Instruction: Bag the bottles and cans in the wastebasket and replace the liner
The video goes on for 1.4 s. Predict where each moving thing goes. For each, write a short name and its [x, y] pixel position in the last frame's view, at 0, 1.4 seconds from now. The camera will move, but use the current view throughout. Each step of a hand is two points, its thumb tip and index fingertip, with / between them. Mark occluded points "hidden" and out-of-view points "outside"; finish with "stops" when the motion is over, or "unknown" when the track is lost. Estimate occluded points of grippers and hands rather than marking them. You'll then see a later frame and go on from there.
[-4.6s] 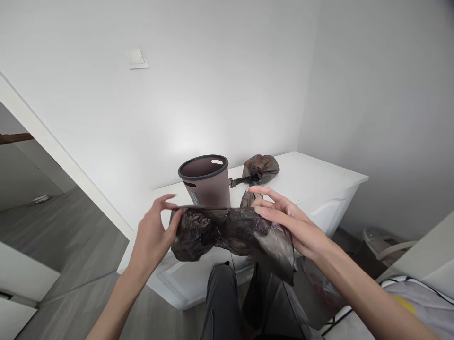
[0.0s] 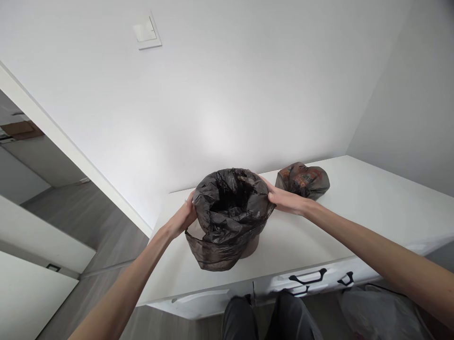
left hand: [186, 196]/[207, 186] [192, 252]/[187, 239]

